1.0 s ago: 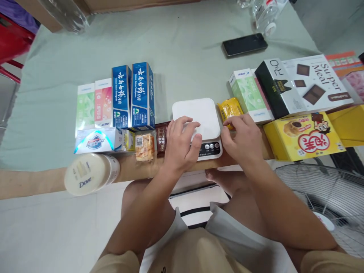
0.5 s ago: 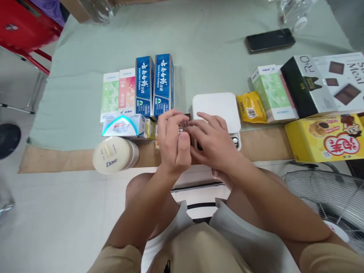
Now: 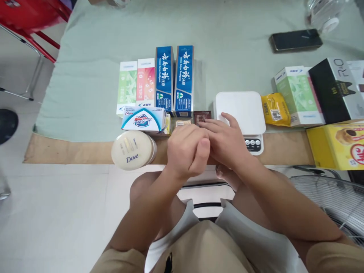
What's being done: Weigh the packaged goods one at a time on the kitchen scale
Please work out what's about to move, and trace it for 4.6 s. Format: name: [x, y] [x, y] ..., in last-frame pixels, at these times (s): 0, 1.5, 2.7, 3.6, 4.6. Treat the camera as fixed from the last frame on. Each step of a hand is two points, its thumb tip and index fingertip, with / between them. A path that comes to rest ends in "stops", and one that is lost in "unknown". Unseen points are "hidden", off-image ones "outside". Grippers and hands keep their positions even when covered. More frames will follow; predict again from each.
dark brown snack packet: [202, 120] [274, 103] [280, 107] stops
clear-wrapped golden pastry: [182, 124] [182, 124] [185, 145] [242, 104] [294, 97]
left hand: [207, 138]/[208, 147] [263, 137]/[257, 124] [198, 168]/[200, 147] [237, 134]/[235, 121] [218, 148]/[221, 129]
right hand: [201, 135]/[197, 135] [270, 117]/[262, 108] [184, 148]/[175, 137] [232, 123]/[229, 113] [215, 131]/[205, 116]

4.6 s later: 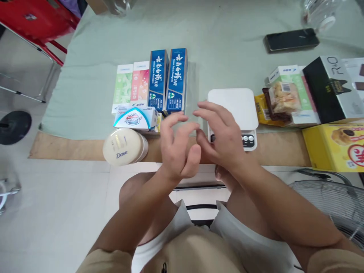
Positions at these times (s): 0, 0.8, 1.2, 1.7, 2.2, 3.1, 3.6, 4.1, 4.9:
white and blue soap box: [135, 118] [168, 100] [236, 109] [243, 109] [301, 140] [298, 138] stops
yellow soap box: [159, 122] [159, 122] [159, 122] [159, 122] [159, 122] [159, 122] [139, 123] [171, 130] [242, 110]
left hand: [196, 146]/[200, 127] [162, 151]/[166, 114] [234, 128]/[231, 109] [236, 125]/[231, 108] [300, 179]/[295, 150] [296, 176]/[297, 169] [182, 126]/[172, 110] [197, 147]/[191, 123] [235, 137]/[234, 111]
right hand: [199, 130]/[188, 115] [185, 142]/[180, 102] [238, 127]/[244, 102] [251, 131]/[252, 106] [286, 169]/[299, 140] [276, 168]/[278, 166] [194, 161]/[188, 158] [177, 148]/[177, 134] [255, 124]/[252, 102]

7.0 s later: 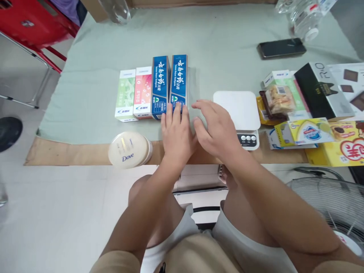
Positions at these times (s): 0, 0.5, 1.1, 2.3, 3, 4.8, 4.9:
blue toothpaste box: [179, 83] [183, 93] [221, 77] [205, 96] [204, 91] [253, 100] [253, 100]
white kitchen scale: [237, 119] [237, 119] [237, 119] [204, 119] stops
left hand: [193, 123]/[188, 106] [200, 130]/[185, 111] [236, 145]/[228, 110] [194, 114]/[189, 109] [209, 115]/[208, 107] [259, 125]/[258, 98] [241, 118]/[240, 93]
right hand: [197, 118]/[188, 108] [188, 123]/[182, 115] [226, 136]/[219, 112] [219, 133]/[222, 109] [211, 114]/[207, 97] [243, 109]/[235, 93] [237, 108]/[229, 94]

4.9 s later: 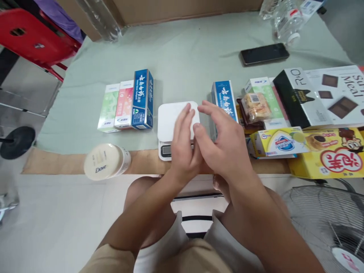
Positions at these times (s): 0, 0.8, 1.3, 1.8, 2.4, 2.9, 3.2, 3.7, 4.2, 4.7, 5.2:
blue toothpaste box: [225, 105] [225, 105] [225, 105] [225, 105] [225, 105] [225, 105] [225, 105] [225, 105] [225, 105] [224, 113] [224, 111]
blue toothpaste box: [142, 99] [138, 101] [134, 101] [169, 109] [175, 106] [196, 108] [195, 110] [208, 102] [200, 112] [203, 117] [205, 116]
left hand: [199, 135]/[196, 110] [144, 123]/[128, 106] [147, 119]/[126, 107] [186, 134]/[180, 131] [173, 128]/[176, 115] [183, 136]/[192, 124] [176, 133]/[184, 119] [163, 126]/[161, 116] [170, 127]/[165, 113] [208, 154]/[213, 140] [219, 153]/[216, 139]
right hand: [193, 125]/[190, 110] [147, 133]/[145, 122] [135, 136]/[135, 117] [179, 129]/[178, 140] [178, 129]/[177, 112] [185, 127]/[191, 111] [186, 141]/[191, 112] [201, 132]/[202, 106] [196, 137]/[193, 120] [222, 127]/[214, 122] [220, 128]/[215, 130]

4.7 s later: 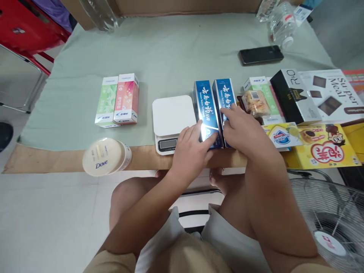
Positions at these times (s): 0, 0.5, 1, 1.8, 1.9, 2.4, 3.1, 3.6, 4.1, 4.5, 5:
blue toothpaste box: [226, 108] [227, 107] [225, 97] [228, 116] stops
pink and white toothpaste box: [126, 98] [126, 98] [126, 98] [125, 99] [127, 99] [138, 102] [146, 88] [169, 107] [176, 93] [220, 79] [228, 99]
left hand: [211, 148]/[216, 135] [222, 148]/[219, 134] [221, 145]/[215, 128] [157, 116]/[141, 103] [155, 118]/[142, 106] [153, 117]/[147, 116] [155, 114]/[147, 113] [165, 121]/[159, 114] [172, 123]/[176, 108] [190, 131]/[198, 107] [227, 157]/[227, 147]
right hand: [225, 122]/[216, 118] [223, 123]/[217, 126] [209, 116]/[211, 104] [151, 127]/[149, 117] [152, 127]/[150, 118] [151, 131]/[151, 123] [149, 126]/[151, 105] [169, 114]/[173, 105] [173, 119]/[171, 102] [214, 113]/[214, 88] [220, 121]/[223, 104]

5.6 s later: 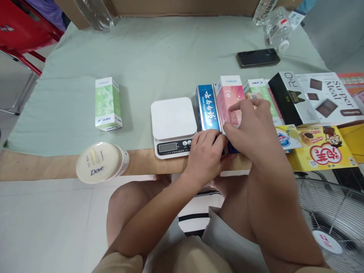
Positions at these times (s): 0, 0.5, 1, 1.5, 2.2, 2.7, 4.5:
pink and white toothpaste box: [231, 103] [233, 115] [235, 119] stops
green and white toothpaste box: [107, 104] [107, 104] [107, 104] [107, 104] [109, 109] [145, 98] [177, 113]
left hand: [233, 151]/[224, 144] [232, 150]/[223, 145] [227, 145]/[218, 135] [71, 116]/[73, 116] [93, 127]/[104, 129] [137, 132]/[143, 144] [156, 152]/[156, 161]
right hand: [226, 123]/[228, 113] [231, 133]/[237, 130] [224, 123]/[229, 116] [123, 139]/[123, 134] [88, 139]/[99, 123] [129, 132]/[139, 134] outside/[181, 261]

